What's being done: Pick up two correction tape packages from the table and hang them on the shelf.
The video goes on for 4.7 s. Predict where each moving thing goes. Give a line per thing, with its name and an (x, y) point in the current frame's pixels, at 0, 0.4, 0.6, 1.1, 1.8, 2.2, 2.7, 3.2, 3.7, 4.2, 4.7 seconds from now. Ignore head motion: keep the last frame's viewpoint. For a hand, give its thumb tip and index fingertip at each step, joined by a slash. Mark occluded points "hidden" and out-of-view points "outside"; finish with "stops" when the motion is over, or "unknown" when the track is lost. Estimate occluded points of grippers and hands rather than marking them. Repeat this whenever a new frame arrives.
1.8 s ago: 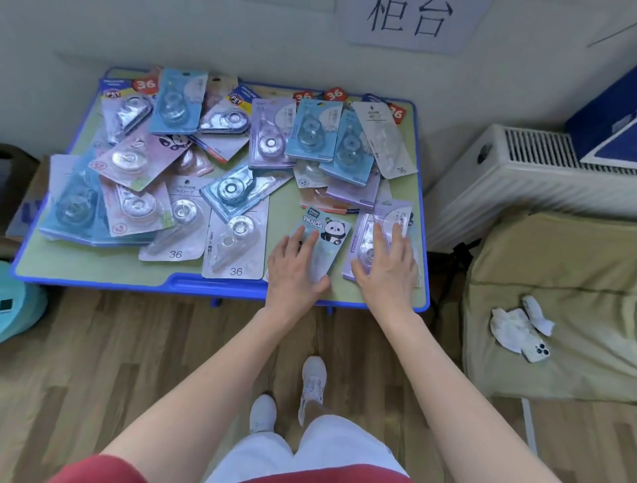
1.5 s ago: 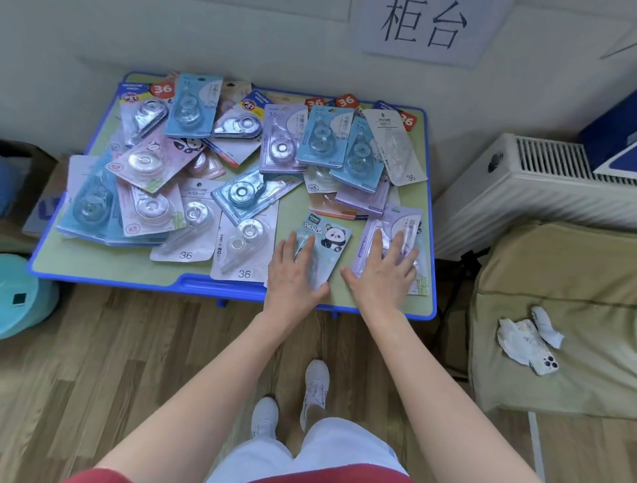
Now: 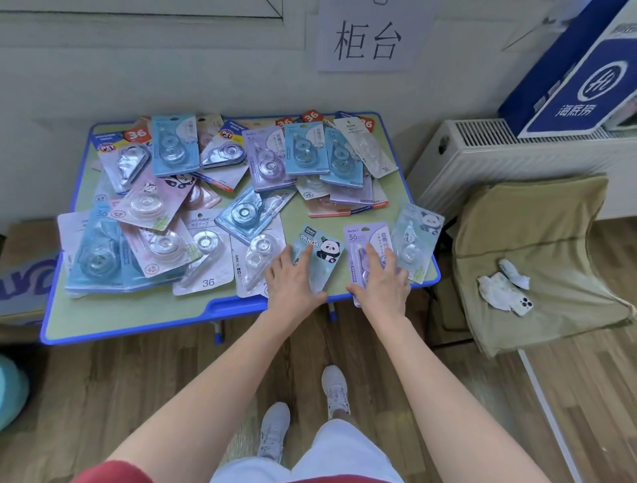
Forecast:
teal panda correction tape pack: (315, 259) (305, 259) (313, 272) (434, 409) outside outside hidden hidden hidden hidden hidden
purple correction tape pack: (369, 257) (363, 259) (379, 281) outside outside hidden hidden hidden hidden hidden hidden
left hand: (323, 290)/(306, 242) (315, 291)/(298, 239) (319, 304)/(308, 250) (423, 443)/(438, 378) outside outside unknown
right hand: (349, 282)/(371, 242) (346, 288)/(373, 247) (359, 309)/(390, 269) outside outside unknown

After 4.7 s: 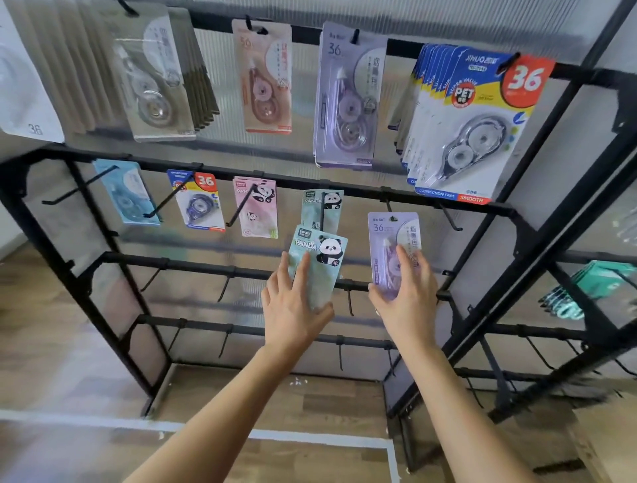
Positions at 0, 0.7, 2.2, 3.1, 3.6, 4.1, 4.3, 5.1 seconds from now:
teal panda correction tape pack: (315, 267) (320, 218) (323, 217) (323, 217) (323, 217) hidden hidden hidden
purple correction tape pack: (395, 254) (401, 254) (391, 242) (377, 219) (377, 219) hidden hidden hidden
left hand: (325, 300)/(303, 249) (332, 247)/(312, 203) (323, 268)/(295, 222) (309, 298)/(278, 254) (143, 435)/(88, 402) unknown
right hand: (373, 285)/(399, 248) (380, 284)/(405, 250) (376, 267)/(396, 237) (350, 289)/(364, 256) (200, 404)/(199, 353) outside outside unknown

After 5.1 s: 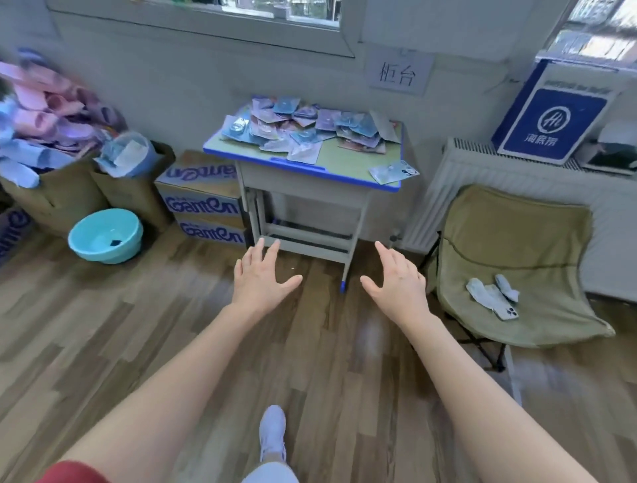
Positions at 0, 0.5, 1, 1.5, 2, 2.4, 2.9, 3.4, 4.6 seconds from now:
teal panda correction tape pack: (393, 172) (393, 172) (393, 170) (378, 169) (369, 168) (367, 166) (353, 160) (353, 185) outside
pink panda correction tape pack: (267, 116) (267, 116) (267, 116) (267, 116) (272, 114) (272, 116) (269, 114) (287, 147) outside
left hand: (297, 269)/(274, 235) (305, 175)/(290, 152) (312, 142)/(302, 125) (289, 131)/(279, 112) (280, 127)/(271, 108) (279, 123)/(271, 110) (277, 123)/(267, 109) (293, 161)/(289, 142) outside
right hand: (364, 273)/(380, 239) (360, 181)/(379, 165) (372, 162)/(400, 159) (357, 166)/(379, 159) (352, 167)/(372, 154) (349, 164)/(372, 153) (335, 158)/(356, 148) (333, 186)/(355, 173) outside

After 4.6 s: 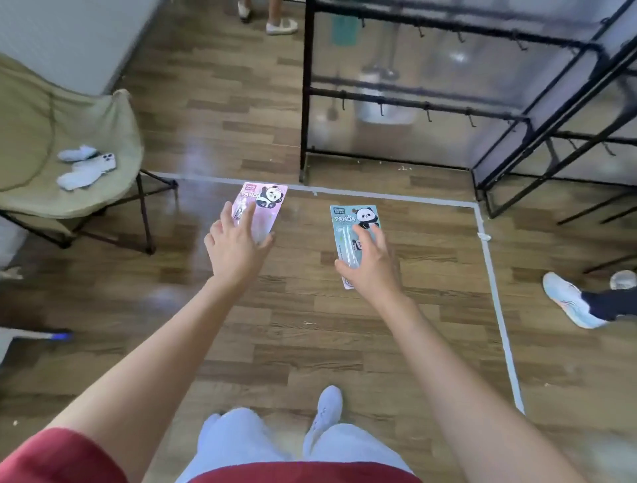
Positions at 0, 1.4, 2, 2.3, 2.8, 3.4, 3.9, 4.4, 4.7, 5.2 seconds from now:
teal panda correction tape pack: (357, 242) (561, 11) outside outside outside outside outside outside outside outside
pink panda correction tape pack: (255, 214) outside outside outside outside stops
left hand: (271, 231)/(250, 200) outside outside outside outside outside outside outside outside outside
right hand: (337, 259)/(355, 224) (543, 23)/outside (551, 4)/outside (543, 2)/outside outside outside outside outside outside outside

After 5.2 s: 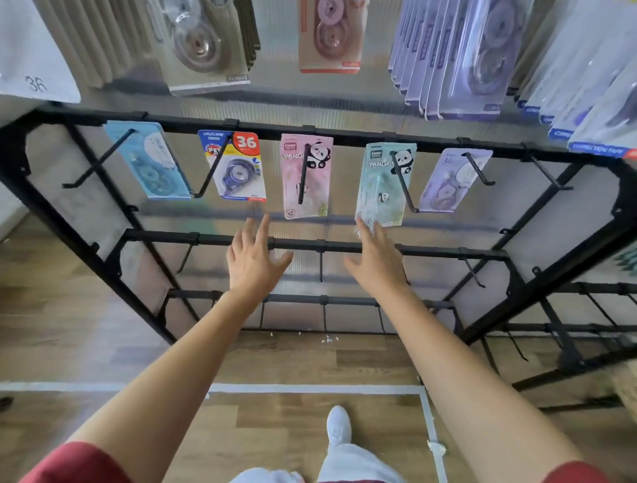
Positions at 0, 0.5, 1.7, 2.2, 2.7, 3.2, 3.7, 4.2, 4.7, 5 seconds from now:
left hand: (290, 248)/(262, 211) (271, 343)/(242, 309) unknown
right hand: (346, 253)/(361, 216) (318, 354)/(326, 306) unknown

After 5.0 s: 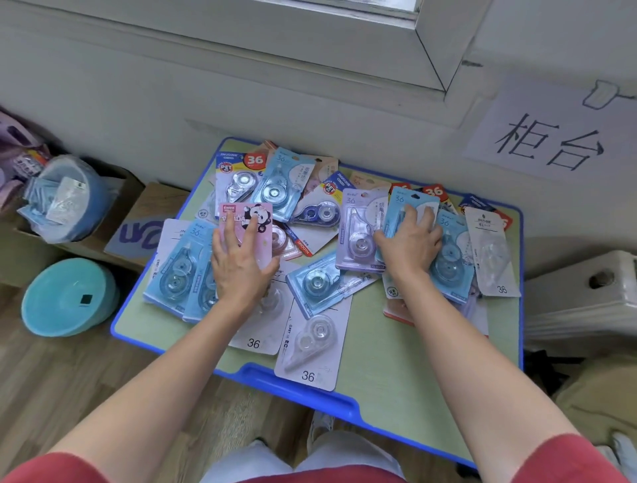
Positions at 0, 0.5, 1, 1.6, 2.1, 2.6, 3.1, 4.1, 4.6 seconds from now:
pink panda correction tape pack: (246, 239) (252, 249) (243, 357) outside outside hidden hidden hidden hidden
blue correction tape pack: (409, 222) (398, 244) (345, 456) outside hidden hidden hidden hidden hidden
left hand: (275, 254)/(251, 216) (278, 273)/(260, 227) (255, 398)/(265, 340) outside outside unknown
right hand: (377, 228)/(410, 206) (364, 253)/(400, 224) (307, 445)/(362, 431) outside unknown

